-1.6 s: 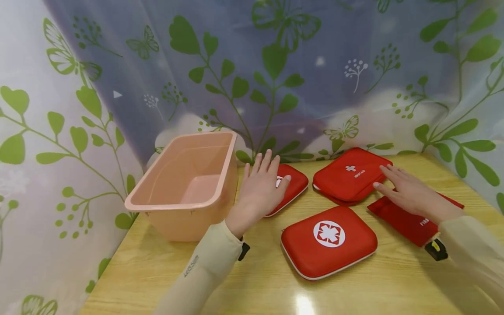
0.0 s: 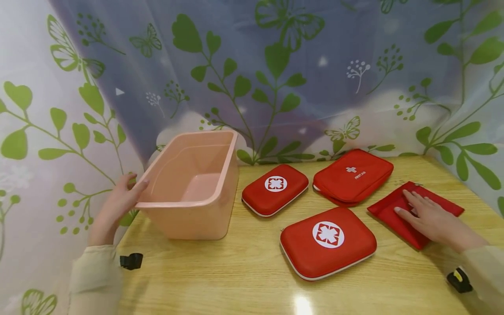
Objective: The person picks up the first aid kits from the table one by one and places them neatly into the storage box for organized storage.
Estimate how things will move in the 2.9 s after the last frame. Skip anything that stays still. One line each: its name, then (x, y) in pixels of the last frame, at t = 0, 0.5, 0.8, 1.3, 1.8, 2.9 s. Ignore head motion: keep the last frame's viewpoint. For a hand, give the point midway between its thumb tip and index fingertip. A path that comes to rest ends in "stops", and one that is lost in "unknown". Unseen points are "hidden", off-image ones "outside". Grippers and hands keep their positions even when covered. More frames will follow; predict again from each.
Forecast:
right hand: (392, 200) (386, 198) (384, 203) (385, 208) (389, 210) (418, 204)

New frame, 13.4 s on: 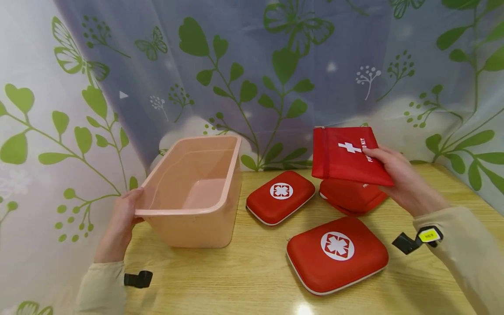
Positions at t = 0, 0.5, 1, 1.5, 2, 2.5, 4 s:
flat red first aid pouch: (349, 155) (341, 154) (331, 153) (315, 150) (302, 149) (285, 150) (252, 152)
right hand: (359, 147) (352, 146) (341, 145) (327, 141) (315, 141) (300, 142) (268, 144)

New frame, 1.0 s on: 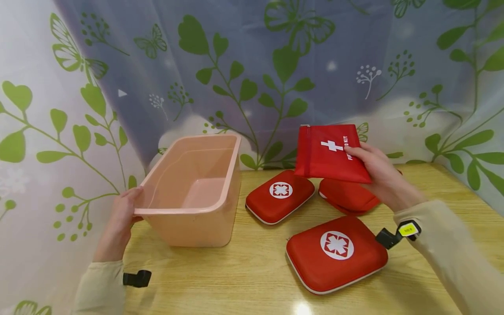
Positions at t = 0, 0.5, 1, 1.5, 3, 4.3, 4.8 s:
flat red first aid pouch: (331, 152) (315, 149) (302, 149) (285, 149) (252, 152) (218, 154) (208, 157)
right hand: (341, 144) (327, 140) (315, 141) (300, 142) (267, 143) (234, 145) (220, 144)

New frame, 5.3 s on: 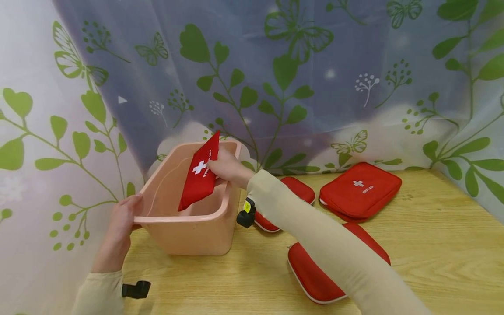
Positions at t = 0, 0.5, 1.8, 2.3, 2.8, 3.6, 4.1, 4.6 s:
flat red first aid pouch: (200, 173) (208, 205) stops

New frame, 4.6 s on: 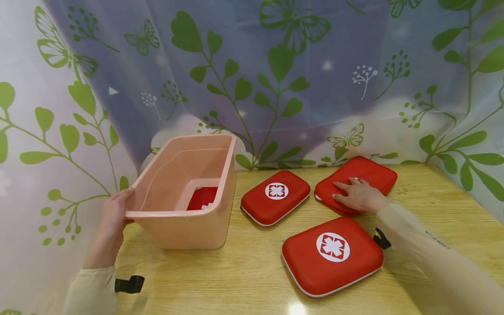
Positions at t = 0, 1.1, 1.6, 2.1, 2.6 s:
soft red zippered first aid bag: (355, 185) (365, 191) stops
right hand: (331, 188) (347, 202) (353, 184) (365, 186) (368, 185)

